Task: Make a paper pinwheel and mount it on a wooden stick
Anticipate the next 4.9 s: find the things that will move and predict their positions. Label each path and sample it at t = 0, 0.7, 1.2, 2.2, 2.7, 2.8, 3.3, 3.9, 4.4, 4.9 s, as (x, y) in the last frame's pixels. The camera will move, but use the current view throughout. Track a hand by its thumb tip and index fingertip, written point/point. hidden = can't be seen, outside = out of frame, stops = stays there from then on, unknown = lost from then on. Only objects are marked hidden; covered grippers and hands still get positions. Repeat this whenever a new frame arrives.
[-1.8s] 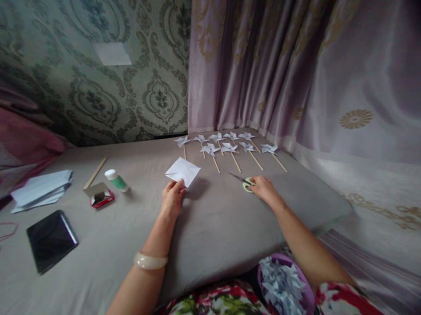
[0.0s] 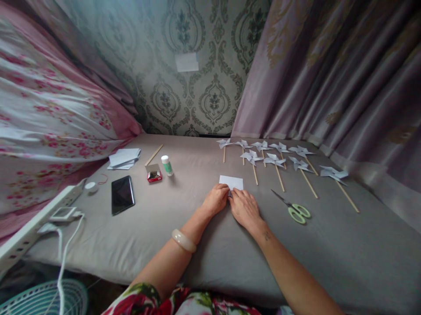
green and white glue stick: (167, 165) (166, 164) (168, 164) (229, 180) (250, 176) (252, 178) (242, 175) (235, 177) stops
left hand: (228, 193)/(233, 197) (172, 166)/(164, 164) (172, 165)/(168, 164) (234, 182)/(226, 180) (219, 184)/(223, 184) (221, 187)/(225, 187) (228, 195)/(231, 196) stops
right hand: (231, 198)/(230, 192) (228, 196)/(230, 187) (228, 195)/(230, 190) (229, 190)/(231, 183) (255, 178)/(256, 176) (258, 176)/(259, 176) (241, 174)/(245, 170) (232, 178)/(235, 171) (231, 182)/(235, 180) (234, 180)/(237, 179)

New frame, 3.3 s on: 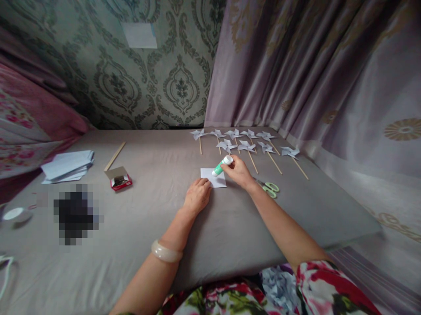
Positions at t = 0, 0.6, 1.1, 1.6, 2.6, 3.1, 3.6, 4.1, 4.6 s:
green and white glue stick: (222, 166) (215, 169) (215, 169) (216, 166) (214, 168) (215, 169) (215, 169) (212, 167) (216, 167)
right hand: (220, 165)/(223, 161) (212, 170)/(213, 163) (212, 174)/(215, 171) stops

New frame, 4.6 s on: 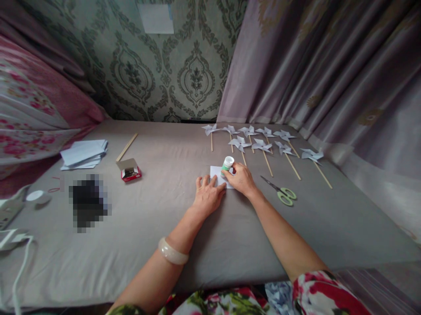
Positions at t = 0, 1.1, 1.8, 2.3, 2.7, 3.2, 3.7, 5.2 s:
green and white glue stick: (227, 165) (253, 160) (235, 155) (149, 147) (131, 152) (141, 159) (144, 160) (145, 160)
left hand: (223, 192)/(226, 186) (217, 177)/(217, 177) (243, 160)/(236, 155) (158, 152)/(152, 149) (140, 157)/(134, 154) (146, 161)/(140, 158) (149, 162)/(144, 160) (207, 186)/(218, 181)
right hand: (223, 172)/(226, 171) (255, 157)/(257, 158) (247, 162)/(238, 165) (243, 167)/(240, 169) (236, 171)/(234, 173) (237, 171)/(235, 172) (236, 173)/(235, 174) (229, 186)/(228, 180)

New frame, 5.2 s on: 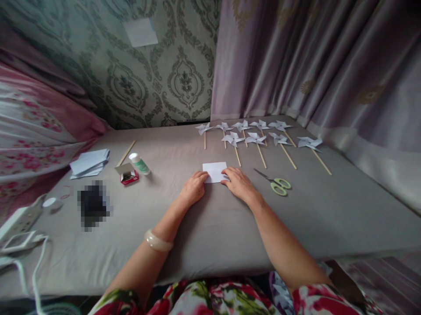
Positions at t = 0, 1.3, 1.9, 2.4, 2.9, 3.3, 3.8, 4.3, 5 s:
left hand: (201, 183)/(211, 177) (208, 186)/(210, 189) (210, 181)/(210, 182) stops
right hand: (222, 182)/(221, 175) (214, 184)/(213, 187) (216, 180)/(215, 179) (216, 180)/(214, 178) (215, 180)/(211, 179) (215, 180)/(210, 179) (219, 177)/(213, 176) (222, 176)/(214, 179) (220, 178)/(214, 181)

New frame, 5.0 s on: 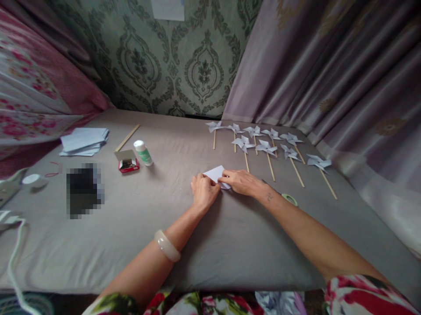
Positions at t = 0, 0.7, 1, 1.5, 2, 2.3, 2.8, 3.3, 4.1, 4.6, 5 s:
left hand: (216, 184)/(216, 187) (211, 184)/(211, 186) (213, 188)/(211, 188) (211, 191)/(210, 187) (201, 183)/(207, 180) (198, 180)/(206, 176) (200, 180)/(207, 182) (210, 188)/(211, 189) stops
right hand: (227, 182)/(220, 184) (227, 180)/(220, 185) (227, 181)/(218, 183) (236, 178)/(232, 175) (228, 193)/(227, 184) (226, 188)/(226, 181) (218, 194)/(216, 196) (218, 196)/(216, 198) (219, 186)/(216, 185) stops

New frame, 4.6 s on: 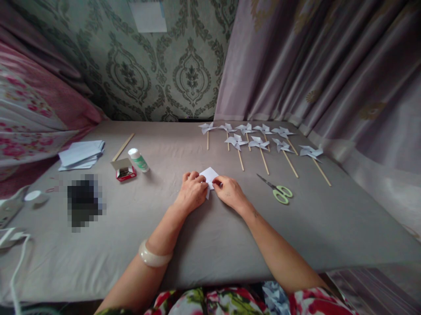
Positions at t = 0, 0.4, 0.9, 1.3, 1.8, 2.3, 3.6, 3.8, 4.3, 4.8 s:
left hand: (207, 188)/(208, 191) (207, 188)/(209, 191) (207, 188)/(209, 190) (207, 188)/(208, 190) (208, 189)/(209, 191) (200, 181)/(202, 182) (194, 176)/(196, 177) (195, 174)/(197, 175) (199, 173)/(201, 174) (207, 189)/(206, 192)
right hand: (215, 185)/(211, 184) (214, 184)/(209, 184) (215, 185)/(209, 183) (213, 185)/(209, 184) (213, 185)/(210, 188) (213, 185)/(210, 188) (226, 189)/(219, 179) (218, 192)/(214, 184) (211, 197)/(209, 193) (211, 197)/(211, 198)

